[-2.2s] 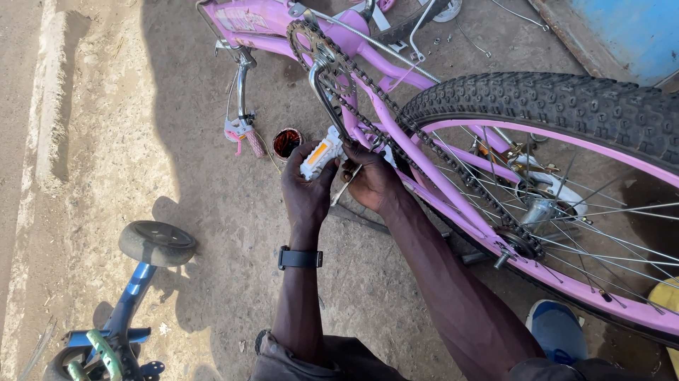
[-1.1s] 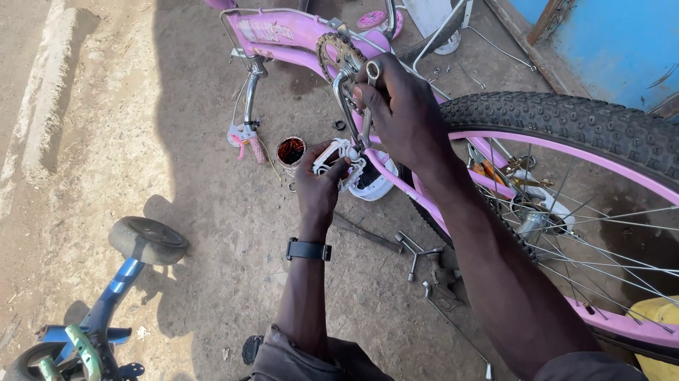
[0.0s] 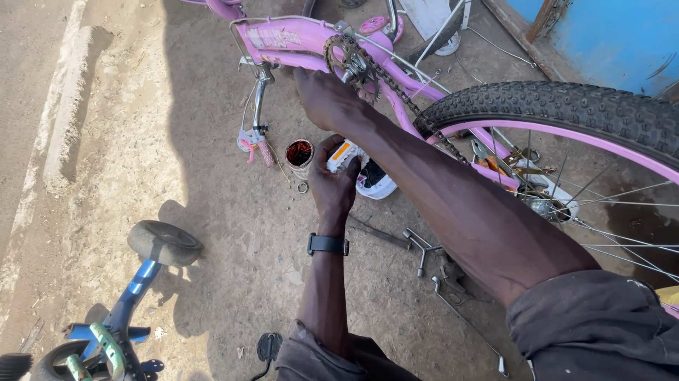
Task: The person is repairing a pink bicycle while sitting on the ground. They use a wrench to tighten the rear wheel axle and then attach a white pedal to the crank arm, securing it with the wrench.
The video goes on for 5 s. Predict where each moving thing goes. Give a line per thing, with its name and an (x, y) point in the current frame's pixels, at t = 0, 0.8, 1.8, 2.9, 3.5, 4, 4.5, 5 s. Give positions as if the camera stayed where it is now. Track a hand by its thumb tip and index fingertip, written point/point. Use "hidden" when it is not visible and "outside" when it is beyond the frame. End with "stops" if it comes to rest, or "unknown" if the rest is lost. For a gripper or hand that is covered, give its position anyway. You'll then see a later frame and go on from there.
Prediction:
white pedal with orange reflector: (344, 157) (350, 157) (354, 168) (352, 162) (351, 163) (354, 158) (349, 162) (350, 162)
silver wrench: hidden (390, 163) (335, 138) (387, 168) (333, 135) (386, 124) (381, 169) (369, 146)
left hand: (356, 163)/(342, 139) (357, 151)/(337, 140) (345, 157)/(340, 139) (342, 154)/(342, 153) (351, 161)/(344, 146) (360, 166)/(366, 132) (342, 158)/(342, 150) (346, 160)/(345, 151)
right hand: (306, 93)/(305, 83) (413, 179)/(401, 162) (362, 178)/(356, 184) (405, 194)/(395, 180) (362, 190)/(355, 185) (374, 134)/(376, 118) (399, 187)/(396, 188) (362, 173)/(356, 173)

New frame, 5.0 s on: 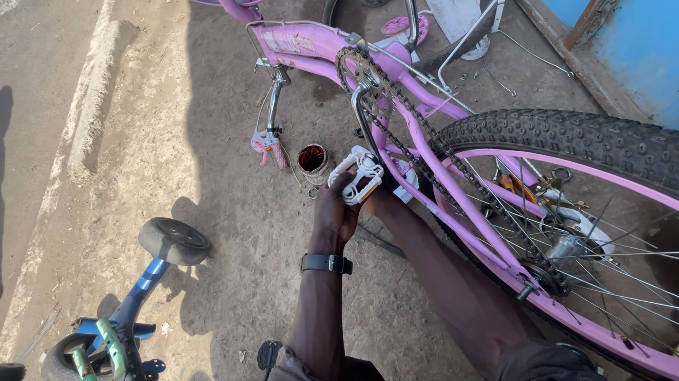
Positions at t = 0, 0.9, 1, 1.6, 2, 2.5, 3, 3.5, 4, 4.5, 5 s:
silver wrench: (378, 160) (346, 103) (342, 97) (371, 123) (386, 143) (352, 110) (419, 162) (425, 193) (420, 196) (422, 191) (396, 196)
left hand: (353, 174)/(352, 163) (367, 175)/(348, 138) (369, 176)/(353, 139) (361, 168)/(355, 143) (358, 170)/(352, 151) (359, 171)/(352, 157) (358, 173)/(351, 155) (358, 170)/(352, 157) (360, 170)/(354, 159) (362, 172)/(357, 162) (372, 169)/(362, 165)
right hand: (371, 184)/(365, 184) (341, 112)/(352, 93) (340, 105)/(344, 98) (357, 128)/(359, 139) (374, 135)/(370, 147) (342, 114)/(354, 127) (426, 154)/(429, 154) (452, 205)/(443, 200) (446, 215)/(437, 207) (445, 200)/(434, 192) (408, 212)/(396, 205)

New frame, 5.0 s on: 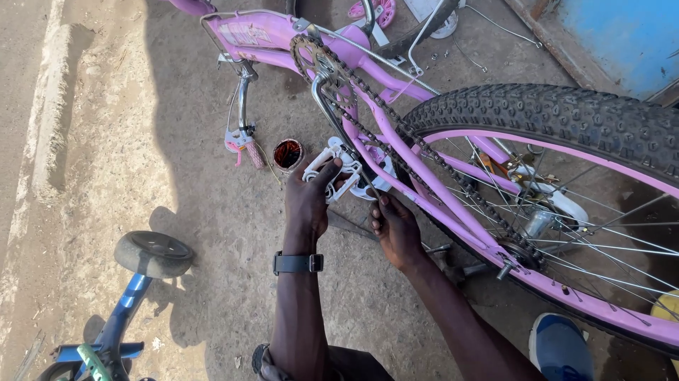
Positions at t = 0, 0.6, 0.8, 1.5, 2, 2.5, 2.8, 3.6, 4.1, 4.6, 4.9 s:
silver wrench: (370, 184) (358, 190) (372, 205) (376, 179) (369, 184) (373, 175) (368, 179) (377, 184) (365, 155) (367, 166) (372, 184)
left hand: (339, 160)/(330, 156) (335, 159)/(323, 155) (339, 160)/(325, 153) (335, 161)/(325, 155) (335, 159)/(326, 153) (337, 163)/(326, 157) (335, 161)/(326, 158) (335, 156)/(321, 143) (336, 157)/(322, 141) (337, 159)/(325, 144) (337, 158)/(326, 146)
right hand: (384, 200)/(371, 194) (364, 189)/(364, 193) (385, 222)/(377, 214) (400, 202)/(387, 184) (382, 202)/(372, 184) (398, 198)/(384, 179) (383, 198)/(376, 180) (390, 207)/(382, 190) (384, 163)/(379, 161) (390, 185)/(376, 168) (372, 194)/(365, 174)

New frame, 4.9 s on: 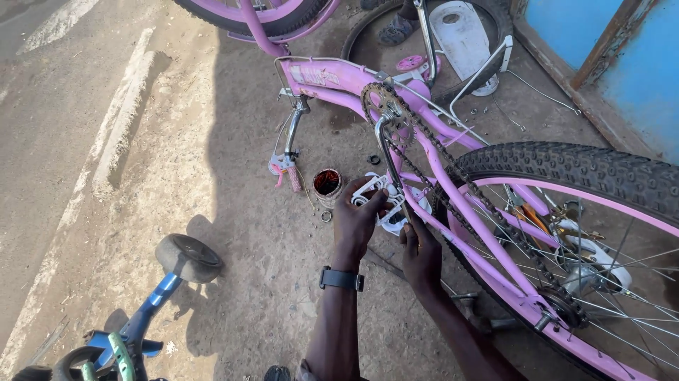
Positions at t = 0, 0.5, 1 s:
silver wrench: (410, 220) (419, 224) (412, 202)
right hand: (409, 229)/(404, 211) (429, 244)/(422, 226) (433, 222)/(419, 211)

